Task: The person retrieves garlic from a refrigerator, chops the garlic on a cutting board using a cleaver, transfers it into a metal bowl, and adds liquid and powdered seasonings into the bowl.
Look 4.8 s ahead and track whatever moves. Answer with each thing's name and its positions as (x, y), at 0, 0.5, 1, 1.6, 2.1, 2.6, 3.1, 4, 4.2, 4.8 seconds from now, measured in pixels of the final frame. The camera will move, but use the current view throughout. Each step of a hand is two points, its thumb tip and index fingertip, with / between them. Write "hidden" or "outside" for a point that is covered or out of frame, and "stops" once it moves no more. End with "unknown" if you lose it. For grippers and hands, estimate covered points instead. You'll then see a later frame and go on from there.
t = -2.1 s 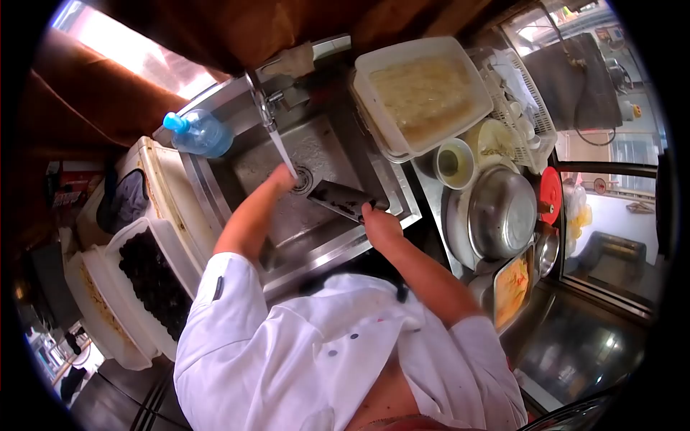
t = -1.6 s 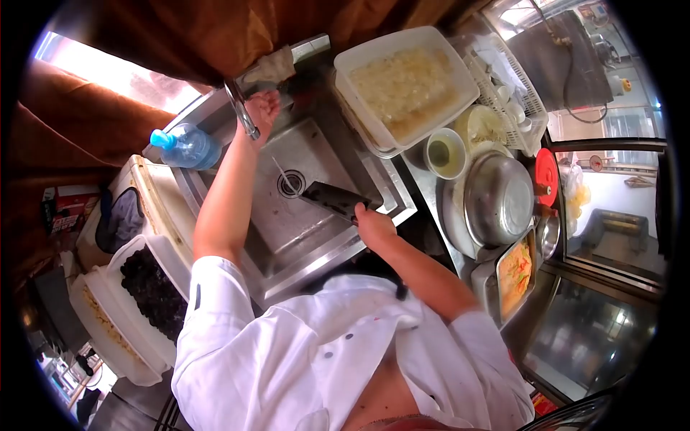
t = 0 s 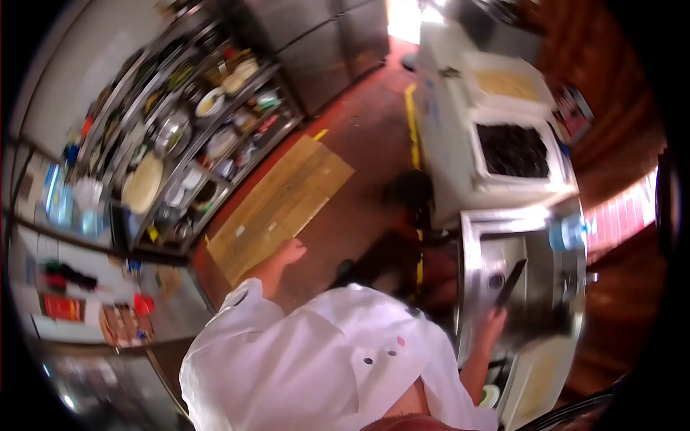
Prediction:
steel cleaver: (511, 283) (362, 178) (212, 135) (146, 161) (142, 176) (143, 169) stops
left hand: (304, 252)/(301, 251) (235, 272)/(234, 273) (207, 267)/(209, 270) (193, 246)/(194, 249) (163, 228)/(165, 231) (176, 240)/(177, 241) (163, 195)/(165, 195) (109, 162)/(113, 164) (112, 158)/(116, 161) (108, 159)/(109, 161)
right hand: (494, 306)/(498, 306) (365, 199)/(378, 195) (222, 138)/(222, 132) (151, 155)/(150, 153) (147, 167)/(144, 167) (140, 150)/(137, 148) (186, 107)/(188, 107) (230, 151)/(231, 150) (224, 154)/(224, 154) (214, 157)/(214, 157)

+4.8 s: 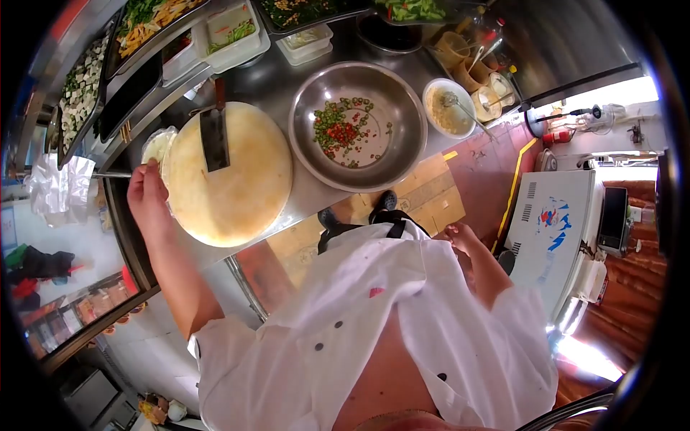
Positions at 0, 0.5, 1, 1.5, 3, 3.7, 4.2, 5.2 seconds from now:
left hand: (151, 159)/(154, 174) (318, 136)/(317, 125) (289, 225)/(284, 227) (334, 361)/(338, 361) (178, 407)/(180, 406) (179, 414)/(179, 413) outside outside
right hand: (445, 234)/(446, 236) (442, 243)/(442, 246) (440, 214)/(442, 219) (360, 205)/(367, 208) (132, 356)/(133, 353) (137, 411)/(137, 410) (140, 399)/(139, 398) (152, 422)/(151, 421)

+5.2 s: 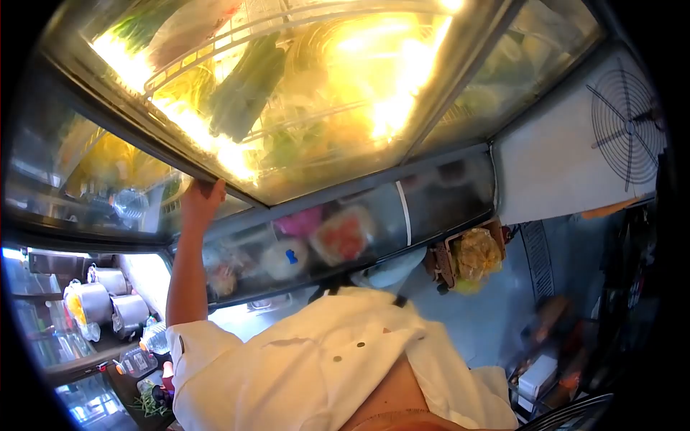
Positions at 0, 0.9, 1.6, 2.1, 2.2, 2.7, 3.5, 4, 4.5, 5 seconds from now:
sliding glass refrigerator door: (313, 75) (426, 94) stops
yellow plastic bag of garlic: hidden (307, 141) (297, 139) (306, 136) (299, 133) (307, 144) (306, 148) (325, 141) (320, 140) (315, 143)
left hand: (222, 180)/(216, 183) (285, 136)/(279, 112) (276, 126)/(265, 104) (294, 142)/(298, 130) (282, 138)/(283, 125) (286, 148)/(298, 138) (284, 162)/(289, 157) (320, 137)/(330, 128) (318, 153)/(310, 127) (305, 149)/(299, 139)
right hand: (429, 335)/(428, 340) (380, 261)/(381, 259) (290, 135)/(298, 125) (306, 138)/(307, 134) (307, 140)/(306, 137) (307, 178)/(306, 174) (329, 139)/(323, 141) (344, 136)/(332, 132) (332, 142)/(324, 138) (324, 158)/(317, 155)

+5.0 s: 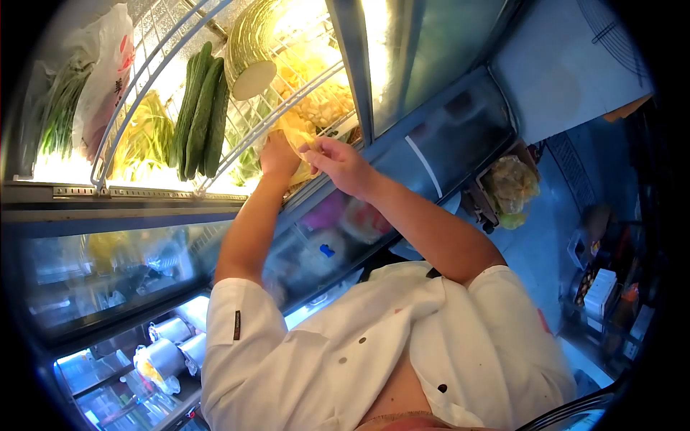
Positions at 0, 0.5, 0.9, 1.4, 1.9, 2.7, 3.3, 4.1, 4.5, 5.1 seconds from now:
sliding glass refrigerator door: (423, 52) (423, 52) (423, 52) (423, 52) (423, 52) (433, 24) (272, 58) (276, 70) stops
yellow plastic bag of garlic: (299, 137) (306, 149) (299, 150) (282, 146) (295, 116) (283, 135) (283, 135) hidden hidden hidden
handful of peeled garlic cloves: hidden (275, 143) (269, 154) (263, 195) (287, 144) (331, 259) (319, 281) (402, 375) (417, 420) outside
left hand: (293, 145)/(284, 137) (288, 139)/(283, 133) (256, 140)/(265, 139) (252, 182)/(262, 178) (277, 128)/(283, 133) (328, 243)/(334, 247) (311, 270)/(318, 273) (388, 376)/(395, 372) (407, 426)/(411, 422) outside
right hand: (308, 154)/(300, 152) (332, 143)/(324, 140) (332, 133)/(328, 138) (291, 146)/(296, 148) (286, 97)/(289, 94) (353, 111)/(367, 101) (223, 220)/(241, 216) (493, 267)/(493, 263) (451, 286)/(454, 287) outside

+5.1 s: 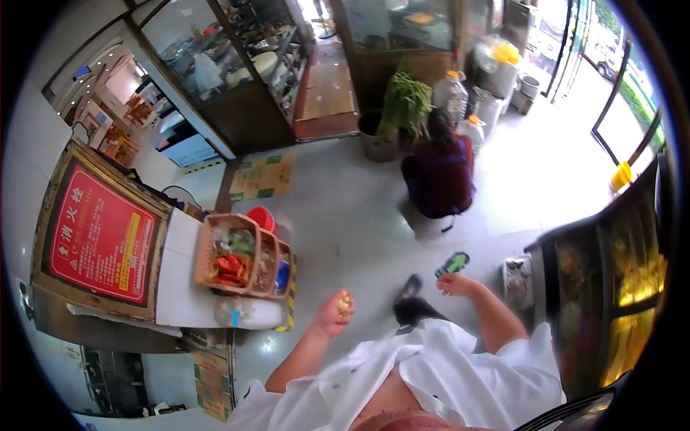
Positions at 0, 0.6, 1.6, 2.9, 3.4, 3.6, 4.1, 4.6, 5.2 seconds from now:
steel cleaver: hidden (248, 64) (248, 64) (248, 64) (248, 64) (247, 65) (251, 62) (258, 54) (260, 58)
handful of peeled garlic cloves: (344, 305) (276, 207) (280, 63) (250, 66) stops
left hand: (342, 291)/(347, 296) (271, 194)/(275, 195) (278, 58)/(280, 59) (255, 63)/(250, 64) (255, 64)/(253, 64) (258, 61)/(256, 61) stops
right hand: (439, 282)/(440, 284) (308, 152)/(310, 153) (315, 57)/(319, 60) (263, 44)/(262, 46) (245, 59)/(238, 60) (240, 63)/(236, 64) (250, 55)/(246, 59) (263, 44)/(265, 46) (265, 47)/(265, 48)

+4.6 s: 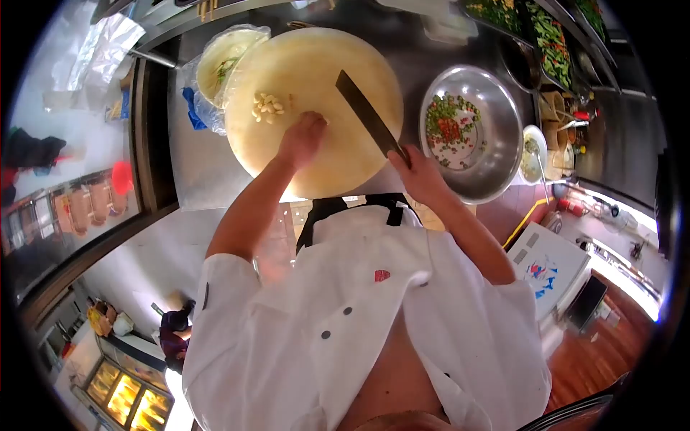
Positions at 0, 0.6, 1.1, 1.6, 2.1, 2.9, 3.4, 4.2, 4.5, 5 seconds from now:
steel cleaver: (368, 113) (349, 123) (336, 121) (329, 116) (326, 110) (354, 120) (357, 122) (337, 124) (335, 122) (329, 117)
single peeled garlic clove: hidden hidden hidden hidden hidden (280, 111) (303, 112) (325, 117) stops
left hand: (322, 130)/(324, 124) (324, 126)/(329, 121) (323, 127)/(330, 119) (322, 127)/(328, 119) (322, 127)/(328, 121) (277, 115)/(277, 107) (307, 120)/(305, 117) (319, 127)/(323, 121) stops
right hand: (391, 156)/(399, 155) (380, 161)/(383, 153) (371, 162)/(375, 153) (362, 156)/(366, 148) (356, 149)/(361, 145) (378, 156)/(383, 154) (380, 158)/(386, 156) (367, 165)/(370, 155) (368, 164)/(371, 154) (357, 155)/(364, 151)

